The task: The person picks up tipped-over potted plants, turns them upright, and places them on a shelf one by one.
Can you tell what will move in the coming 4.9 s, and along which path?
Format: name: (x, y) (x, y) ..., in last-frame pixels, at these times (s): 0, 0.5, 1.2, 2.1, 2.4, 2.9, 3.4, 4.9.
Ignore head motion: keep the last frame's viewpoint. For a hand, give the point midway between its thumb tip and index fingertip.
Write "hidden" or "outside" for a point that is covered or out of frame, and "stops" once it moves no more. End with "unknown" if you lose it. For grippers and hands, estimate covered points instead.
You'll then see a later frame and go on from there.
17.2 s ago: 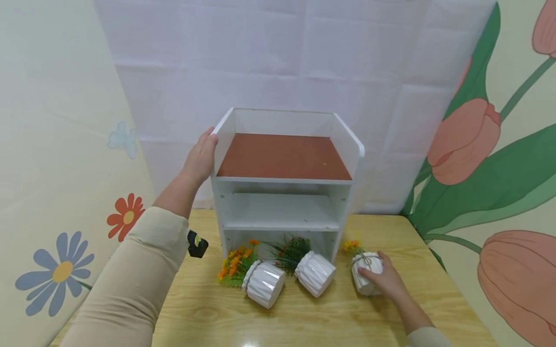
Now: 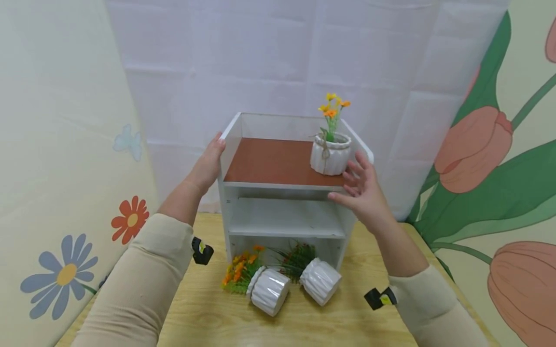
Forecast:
right hand: (334, 172) (330, 193) (322, 219) (315, 245) (314, 252) (312, 258) (307, 261) (303, 272)

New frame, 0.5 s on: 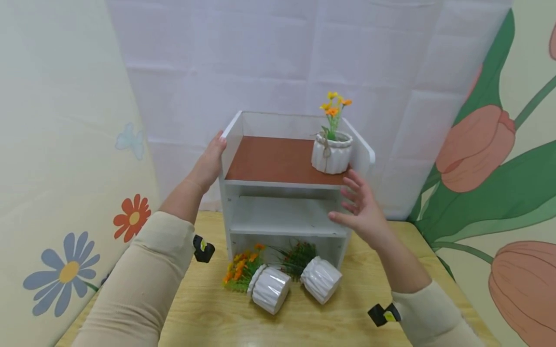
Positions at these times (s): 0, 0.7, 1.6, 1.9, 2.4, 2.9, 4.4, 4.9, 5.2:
right hand: (331, 192) (323, 218) (316, 244) (314, 251) (313, 257) (308, 260) (303, 271) (308, 273) (313, 275)

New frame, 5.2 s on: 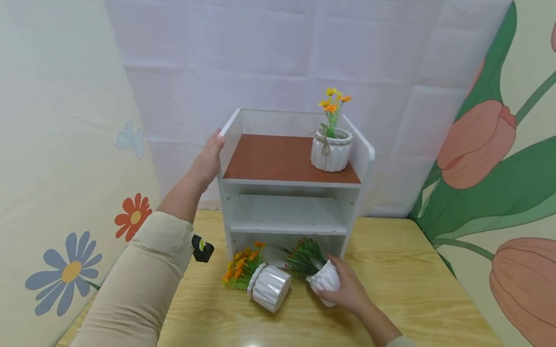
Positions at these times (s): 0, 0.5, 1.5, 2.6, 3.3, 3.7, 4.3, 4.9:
white pot with green leaves and small red flowers: (326, 281) (329, 284) (333, 285) (345, 292) (349, 294) stops
right hand: (313, 273) (317, 275) (323, 280) (339, 286) (343, 291) stops

